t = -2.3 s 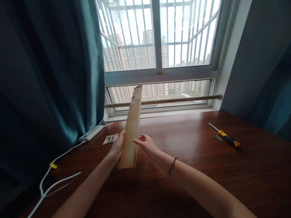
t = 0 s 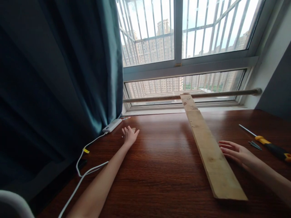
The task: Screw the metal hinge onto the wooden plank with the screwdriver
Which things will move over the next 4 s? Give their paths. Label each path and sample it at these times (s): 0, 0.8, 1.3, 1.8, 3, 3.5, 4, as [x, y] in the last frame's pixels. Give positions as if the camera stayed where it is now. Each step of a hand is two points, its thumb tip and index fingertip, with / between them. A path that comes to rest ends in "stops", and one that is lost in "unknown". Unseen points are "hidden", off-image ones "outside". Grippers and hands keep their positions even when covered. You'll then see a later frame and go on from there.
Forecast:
small wooden piece: [143, 135] [163, 137] [178, 142] stops
metal hinge: [142, 134] [160, 137] [176, 142] [177, 141] [174, 142] stops
left hand: [139, 130]/[131, 127] [163, 141]/[157, 132] [180, 150]/[172, 138] [178, 148]/[177, 139] [176, 150]/[174, 141] stops
right hand: [221, 149]/[219, 143] [218, 145]/[216, 142] [225, 147]/[223, 141] [228, 142]/[226, 136] unknown

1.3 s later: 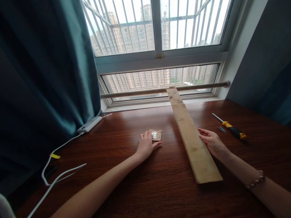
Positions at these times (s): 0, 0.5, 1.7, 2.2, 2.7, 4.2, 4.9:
metal hinge: [154, 135] [155, 135] [152, 136] [152, 136] [152, 137] [168, 120] [173, 121]
right hand: [197, 135]/[196, 130] [200, 130]/[199, 125] unknown

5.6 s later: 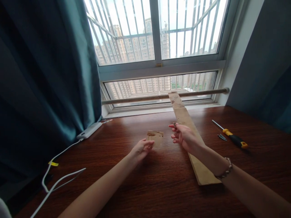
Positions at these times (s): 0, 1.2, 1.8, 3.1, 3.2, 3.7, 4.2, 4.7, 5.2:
small wooden piece: [155, 139] [169, 119] [170, 119] [169, 122] stops
metal hinge: [175, 127] [182, 116] [179, 119] [178, 120] stops
left hand: [154, 142]/[154, 137] [171, 122]/[169, 119] [175, 123]/[173, 122] [178, 123]/[175, 123] stops
right hand: [175, 124]/[171, 126] [181, 114]/[181, 116] [178, 118]/[179, 119] [183, 116]/[185, 118] [191, 116]/[193, 117] [225, 137]/[223, 136] [220, 135]/[219, 132] [177, 115]/[178, 115] [177, 118]/[177, 117]

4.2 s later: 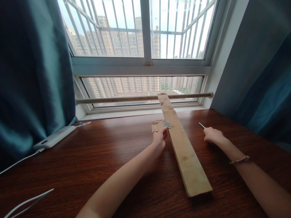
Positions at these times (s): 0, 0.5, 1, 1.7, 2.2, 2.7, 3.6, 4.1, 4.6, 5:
yellow and black screwdriver: [202, 125] [202, 125] [202, 125] [202, 125] [202, 125] [202, 125] [202, 125] [202, 125] [215, 137] [214, 128]
metal screw: hidden hidden hidden hidden hidden [176, 118] [168, 123] [168, 125] stops
left hand: [167, 127]/[164, 127] [167, 128]/[165, 127] [168, 128]/[164, 127] [168, 128]/[165, 128] [168, 128]/[165, 128] [167, 128]/[165, 128] [167, 128]/[165, 127] [166, 127]/[168, 129] [166, 136]/[165, 140] [173, 144]/[175, 133]
right hand: [207, 138]/[205, 136] [166, 119]/[167, 118] [166, 121]/[166, 121] [198, 126]/[198, 127] [208, 138]/[204, 136] [177, 116]/[178, 116] [169, 121]/[169, 121] [170, 118]/[172, 115] [219, 140]/[219, 137] [222, 135]/[219, 131]

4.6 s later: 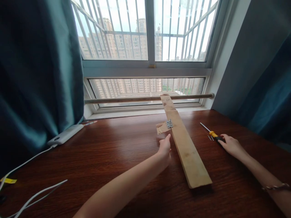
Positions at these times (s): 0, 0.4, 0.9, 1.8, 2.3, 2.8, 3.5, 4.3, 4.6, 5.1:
yellow and black screwdriver: [216, 136] [216, 128] [154, 102] [150, 126] [151, 125] [146, 104] [161, 103] stops
left hand: [169, 134]/[168, 138] [176, 141]/[178, 130] [157, 111]/[155, 110] [158, 126]/[154, 125] [158, 125]/[155, 123] [147, 97]/[144, 101] [162, 98]/[157, 102] [162, 99]/[158, 103] [163, 99]/[158, 103] [166, 102]/[161, 102]
right hand: [219, 139]/[220, 136] [222, 133]/[219, 130] [177, 121]/[176, 111] [170, 131]/[167, 119] stops

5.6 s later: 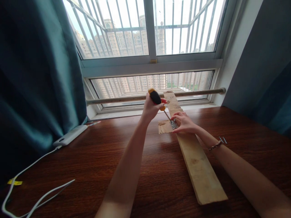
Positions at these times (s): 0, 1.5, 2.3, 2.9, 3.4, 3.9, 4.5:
yellow and black screwdriver: [160, 104] [163, 105] [158, 101] [161, 103] [163, 103] [165, 104] [168, 102]
left hand: [167, 105]/[157, 97] [169, 108]/[163, 99] [163, 103]/[157, 96] [166, 104]/[159, 97] [170, 104]/[162, 98] [171, 104]/[160, 96] [175, 100]/[165, 91]
right hand: [173, 132]/[171, 121] [173, 132]/[171, 120] [184, 115]/[180, 114] [183, 118]/[178, 120] [183, 118]/[179, 119] unknown

